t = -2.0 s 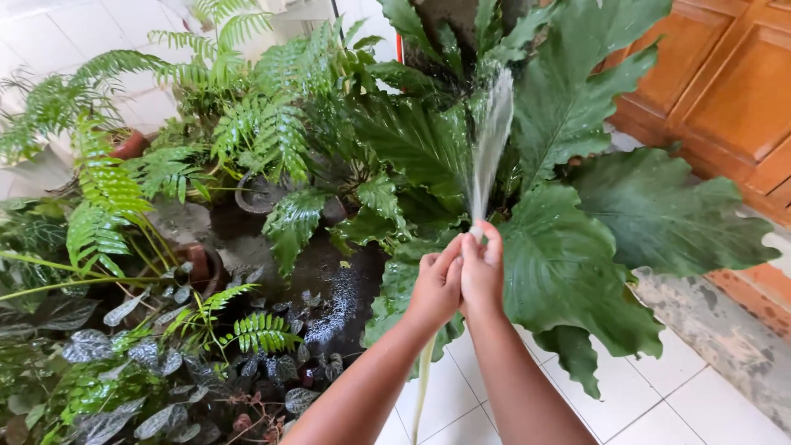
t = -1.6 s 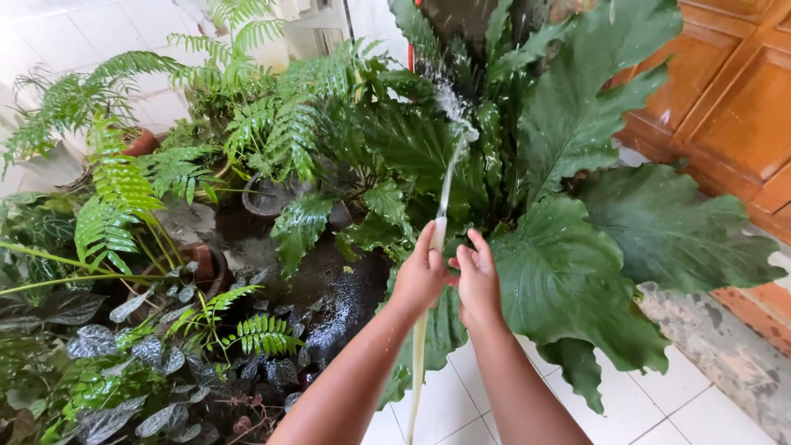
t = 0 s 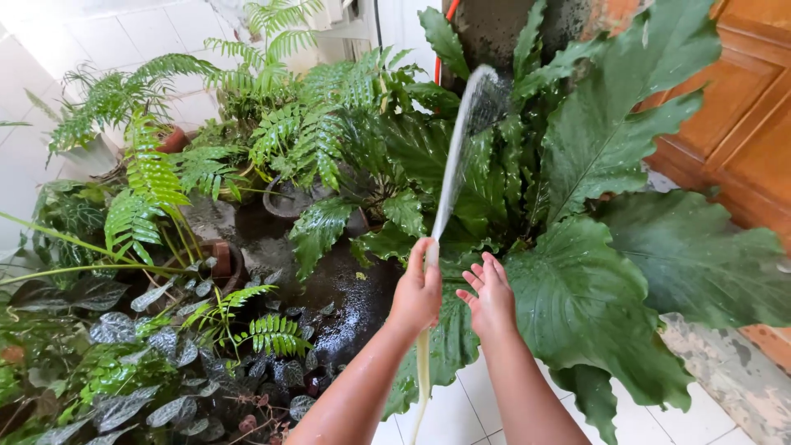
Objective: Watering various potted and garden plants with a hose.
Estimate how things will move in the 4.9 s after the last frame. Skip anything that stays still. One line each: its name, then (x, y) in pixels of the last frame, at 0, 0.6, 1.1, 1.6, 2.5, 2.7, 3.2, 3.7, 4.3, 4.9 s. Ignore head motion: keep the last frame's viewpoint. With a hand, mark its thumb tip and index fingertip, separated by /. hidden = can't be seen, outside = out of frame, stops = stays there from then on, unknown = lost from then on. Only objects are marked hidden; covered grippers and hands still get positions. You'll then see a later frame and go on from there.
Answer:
pale yellow garden hose: (423, 356) (411, 360) (412, 370) (413, 372) (395, 382) (388, 388) (376, 406) (367, 415) (322, 435) outside
left hand: (438, 265)/(430, 241) (439, 277)/(436, 253) (435, 287)/(433, 267) (435, 288)/(434, 269) (382, 303)/(380, 293) (367, 313)/(364, 303) (360, 329)/(358, 316) (340, 335)/(339, 322) (245, 388)/(251, 363) outside
right hand: (490, 260)/(485, 253) (488, 264)/(483, 257) (486, 261)/(482, 255) (485, 261)/(481, 255) (467, 274)/(465, 268) (453, 280)/(451, 275) (419, 288)/(418, 283) (347, 330)/(338, 327) (259, 384)/(251, 359) (225, 440)/(218, 434)

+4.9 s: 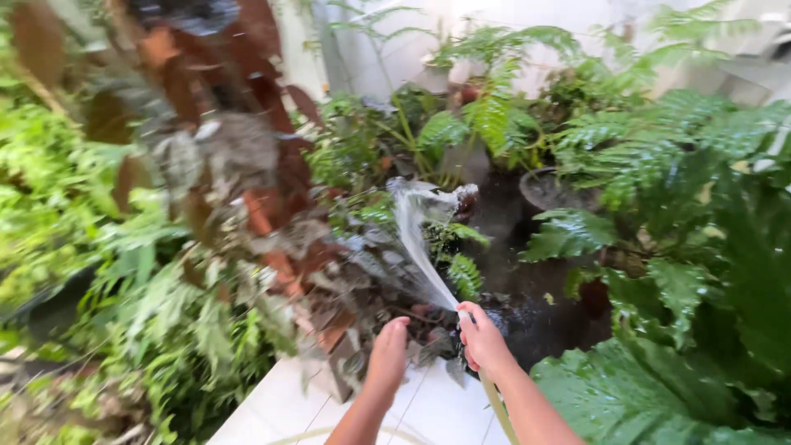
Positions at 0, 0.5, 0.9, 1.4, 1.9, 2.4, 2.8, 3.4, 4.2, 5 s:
pale yellow garden hose: (493, 398) (486, 444) outside outside outside outside outside outside outside outside
left hand: (398, 326)/(408, 322) (251, 414)/(272, 397) (265, 422)/(289, 402) (371, 436)/(388, 417) (410, 437)/(428, 418) (469, 424)/(486, 410) outside/(440, 439) outside outside outside/(370, 443)
right hand: (462, 317)/(456, 309) (447, 353)/(442, 345) (479, 366)/(475, 358) (570, 380)/(564, 368) (632, 369)/(625, 358) (650, 370)/(643, 361) (575, 377)/(569, 370) (493, 389)/(485, 383) (514, 386)/(506, 379) (500, 377)/(494, 371)

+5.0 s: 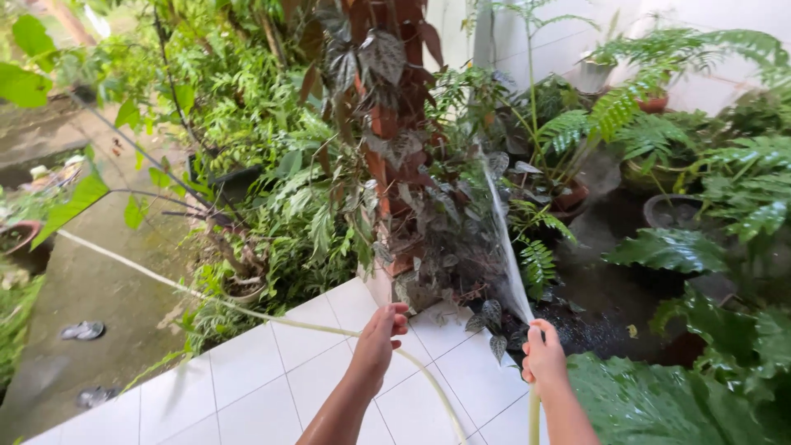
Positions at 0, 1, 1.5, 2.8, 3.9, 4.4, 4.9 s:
pale yellow garden hose: (534, 408) (285, 376) (191, 280) (203, 156) (197, 133) (192, 131) (179, 107)
left hand: (388, 309)/(407, 310) (154, 353)/(183, 343) (180, 303)/(196, 295) (212, 181)/(223, 181) (175, 125)/(186, 125) (171, 110)/(183, 107) (165, 107)/(179, 106)
right hand: (532, 328)/(530, 323) (277, 297)/(280, 289) (212, 197)/(214, 196) (192, 101)/(193, 97) (204, 90)/(205, 83) (199, 86)/(201, 79) (185, 57)/(186, 48)

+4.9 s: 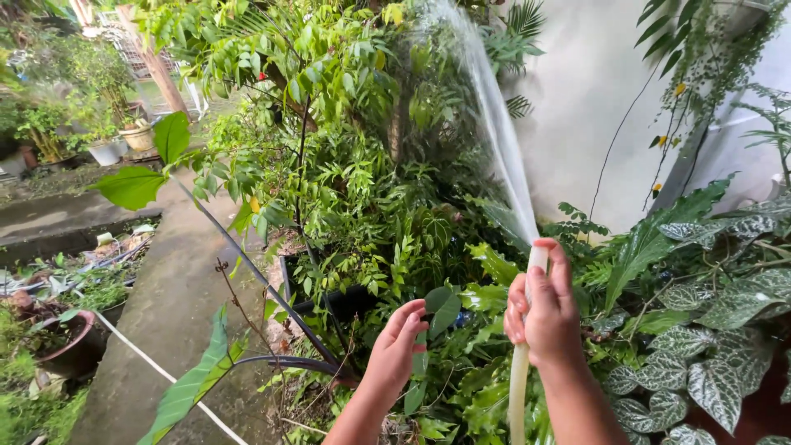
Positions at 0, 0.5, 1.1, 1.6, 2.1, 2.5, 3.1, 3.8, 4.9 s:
pale yellow garden hose: (518, 377) (527, 363) (525, 362) (494, 385) (479, 408) (473, 407) (479, 400) (472, 439) outside
left hand: (415, 317)/(423, 304) (392, 325)/(401, 310) (388, 329)/(399, 315) (389, 327)/(398, 314) (391, 335)/(400, 321) (379, 341)/(389, 328) (364, 340)/(375, 327) (375, 352)/(384, 342) (315, 384)/(328, 377)
right hand: (536, 269)/(531, 247) (542, 244)/(537, 222) (531, 248)/(523, 228) (485, 287)/(480, 270) (465, 317)/(460, 305) (457, 313)/(449, 302) (459, 303)/(451, 291) (445, 356)/(436, 349) (387, 387)/(380, 377)

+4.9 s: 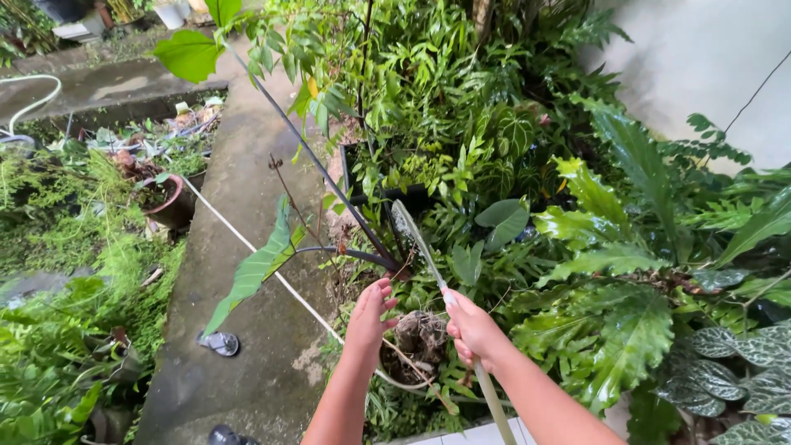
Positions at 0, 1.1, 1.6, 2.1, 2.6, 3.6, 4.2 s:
pale yellow garden hose: (488, 391) (464, 406) (490, 434) (485, 425) (479, 408) (497, 387) (486, 374)
left hand: (375, 289)/(387, 282) (367, 294)/(382, 292) (393, 304)/(409, 302) (410, 305)/(427, 304) (403, 296)/(420, 294) (400, 287)/(419, 284) (390, 283)/(408, 282)
right hand: (449, 303)/(442, 291) (447, 329)/(448, 315) (522, 343)/(531, 336) (503, 333)/(509, 321) (492, 316)/(494, 304) (541, 306)/(545, 294) (517, 288)/(519, 275)

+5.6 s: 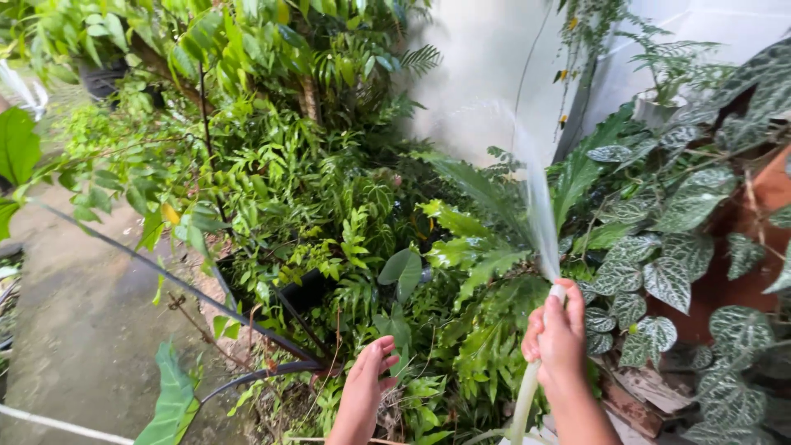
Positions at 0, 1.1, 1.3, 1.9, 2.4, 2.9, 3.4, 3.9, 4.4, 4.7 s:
pale yellow garden hose: (526, 392) (617, 382) (613, 388) (546, 415) (543, 412) (565, 419) (585, 420) (591, 428) outside outside
left hand: (374, 347)/(390, 339) (430, 317)/(446, 312) (428, 320)/(444, 316) (429, 339)/(443, 335) (438, 340)/(452, 338) (475, 333)/(487, 330) (527, 332)/(535, 332) (549, 335)/(550, 333) (559, 328)/(562, 328) (564, 332)/(566, 333)
right hand: (553, 298)/(553, 283) (694, 275)/(696, 256) (680, 283)/(680, 269) (571, 338)/(574, 332) (558, 332)/(549, 332) (565, 338)/(550, 340) (580, 336)/(563, 337) (577, 337)/(563, 339) (580, 344)/(567, 347) (583, 351)/(571, 353)

